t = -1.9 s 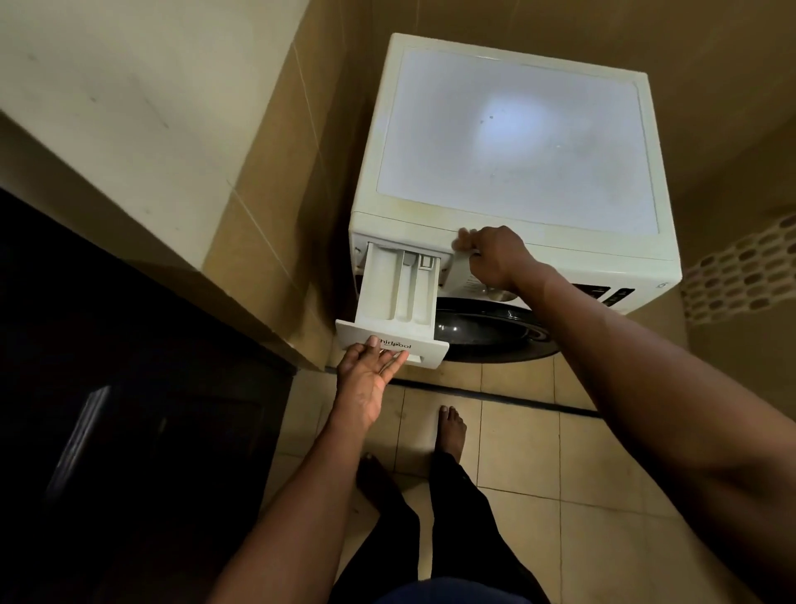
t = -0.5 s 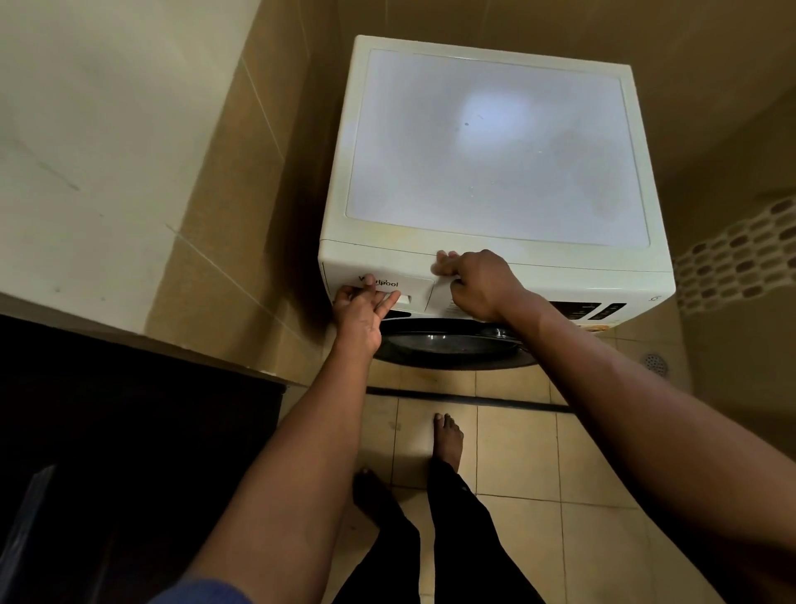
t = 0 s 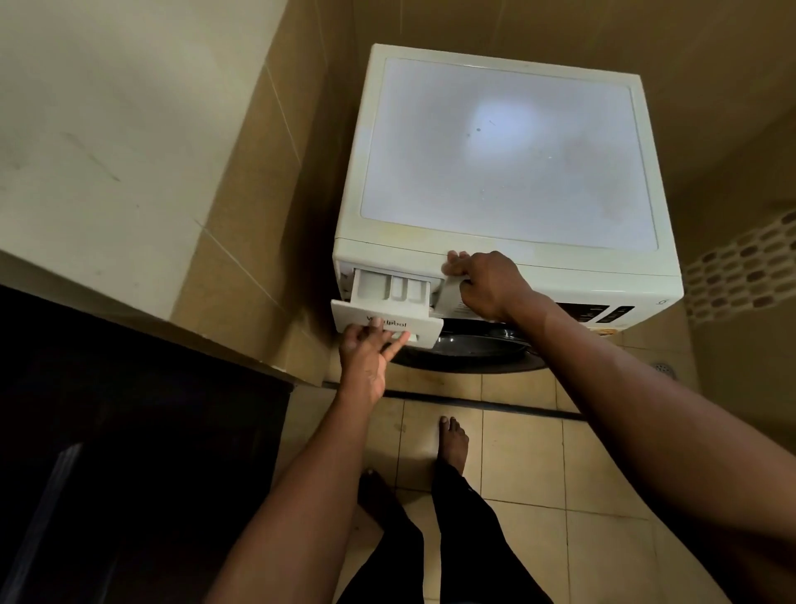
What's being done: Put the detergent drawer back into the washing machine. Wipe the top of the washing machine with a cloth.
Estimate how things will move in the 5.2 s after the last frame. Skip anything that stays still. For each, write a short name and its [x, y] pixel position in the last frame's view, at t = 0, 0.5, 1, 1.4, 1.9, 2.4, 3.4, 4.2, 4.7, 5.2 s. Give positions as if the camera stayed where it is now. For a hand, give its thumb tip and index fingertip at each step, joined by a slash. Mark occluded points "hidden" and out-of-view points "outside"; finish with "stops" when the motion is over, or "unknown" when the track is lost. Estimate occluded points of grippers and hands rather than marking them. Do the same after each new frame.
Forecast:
white detergent drawer: [389, 313] [388, 338] [392, 305] [395, 286] [397, 285] [380, 282] stops
left hand: [387, 324]/[380, 327] [384, 367]/[375, 358] [390, 316]/[382, 317] [394, 282]/[386, 282] [388, 277]/[391, 292] [451, 288]/[449, 280] outside outside outside outside
right hand: [473, 284]/[446, 267] [472, 285]/[447, 270] [475, 283]/[449, 267] [477, 280]/[447, 262] [474, 285]/[449, 264] [530, 332]/[525, 287] outside outside outside outside

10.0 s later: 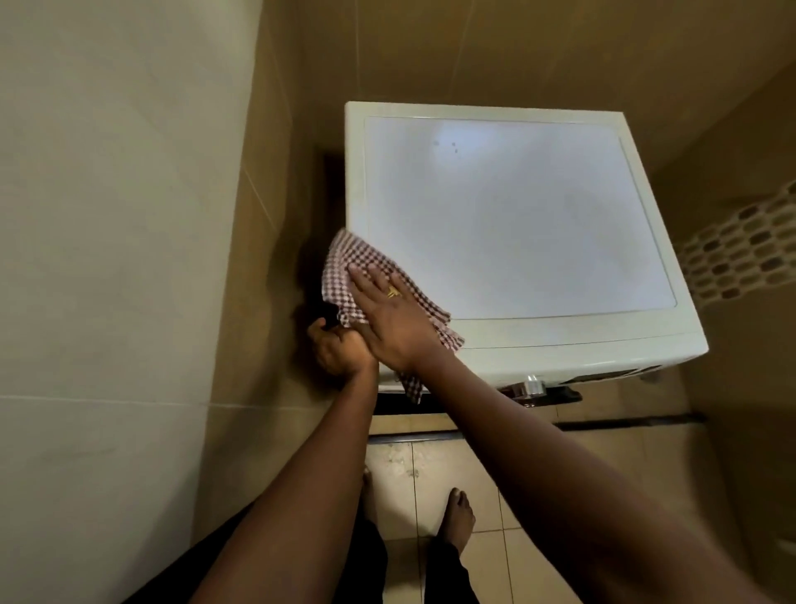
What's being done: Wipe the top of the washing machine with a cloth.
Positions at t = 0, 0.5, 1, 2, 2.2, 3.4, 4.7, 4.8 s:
red and white checkered cloth: [376, 296] [465, 327] [600, 330] [571, 223] [588, 239] [395, 245] [529, 178] [519, 163]
left hand: [333, 331]/[322, 323] [338, 318]/[323, 312] [477, 300]/[477, 278] [503, 269]/[493, 252] [505, 267]/[491, 252] [364, 274]/[345, 264] [394, 197]/[341, 172] [396, 199]/[336, 176]
right hand: [355, 316]/[353, 275] [456, 357]/[449, 312] [584, 345]/[595, 305] [554, 240]/[556, 205] [574, 260]/[567, 223] [390, 266]/[366, 232] [507, 190]/[522, 161] [496, 171]/[515, 142]

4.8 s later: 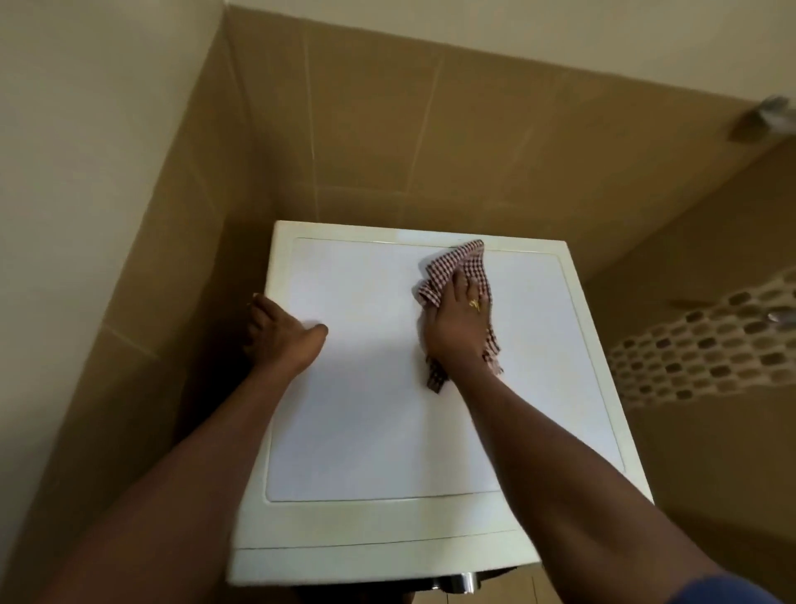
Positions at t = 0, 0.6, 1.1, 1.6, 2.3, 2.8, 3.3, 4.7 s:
red and white checkered cloth: [458, 296] [297, 249] [405, 254] [475, 279] [541, 278] [542, 277] [553, 377] [561, 446]
left hand: [321, 329]/[253, 299] [329, 336]/[249, 295] [325, 339]/[251, 297] [326, 340]/[262, 287] [466, 347]/[459, 287] [463, 347]/[457, 286] [463, 347]/[454, 293] [461, 423]/[445, 375]
right hand: [433, 304]/[454, 273] [276, 262]/[267, 228] [380, 256]/[389, 229] [462, 282]/[461, 250] [526, 290]/[528, 260] [517, 288]/[526, 261] [542, 396]/[539, 355] [549, 465]/[551, 423]

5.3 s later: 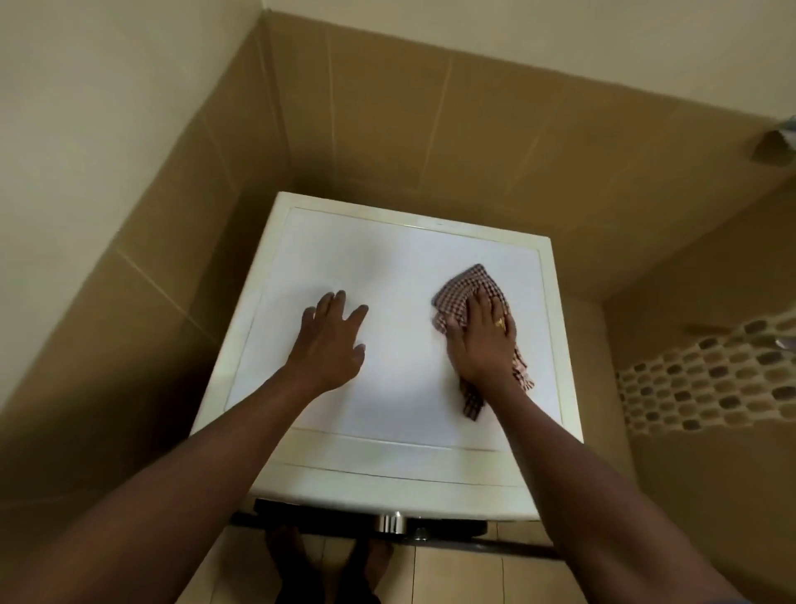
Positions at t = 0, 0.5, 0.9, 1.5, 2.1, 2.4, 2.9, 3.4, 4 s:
red and white checkered cloth: [476, 318] [461, 255] [384, 246] [351, 241] [274, 244] [299, 279] [293, 332] [279, 371] [314, 467]
left hand: [362, 340]/[360, 300] [345, 296]/[351, 267] [348, 287]/[356, 276] [267, 282]/[271, 267] [244, 314]/[227, 304] [243, 341]/[226, 322] [183, 370]/[191, 362] [156, 375]/[187, 371] [260, 437]/[246, 386]
right hand: [457, 322]/[476, 297] [443, 258]/[459, 230] [370, 254]/[372, 227] [334, 244]/[338, 218] [251, 252]/[259, 223] [280, 290]/[285, 258] [273, 344]/[279, 308] [255, 393]/[265, 352] [287, 497]/[296, 444]

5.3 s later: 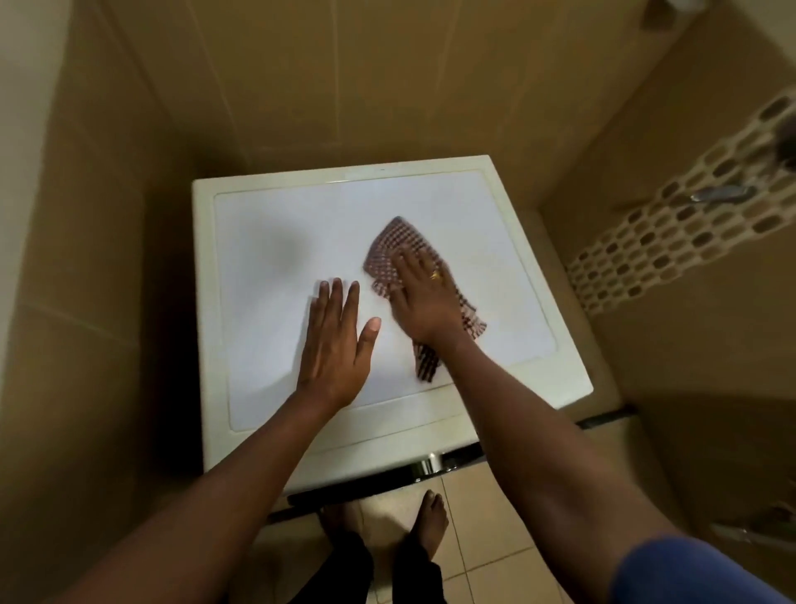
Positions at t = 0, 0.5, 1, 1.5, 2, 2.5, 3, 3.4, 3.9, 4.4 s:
red and white checkered cloth: [414, 276] [458, 347] [534, 372] [538, 418] outside outside outside outside outside outside
left hand: [372, 321]/[351, 284] [436, 335]/[414, 303] [493, 367]/[475, 347] [525, 392]/[514, 373] outside/[767, 362] outside outside outside outside outside
right hand: [396, 289]/[396, 257] [433, 362]/[429, 324] [514, 400]/[527, 365] [553, 400]/[561, 386] outside outside outside outside outside outside

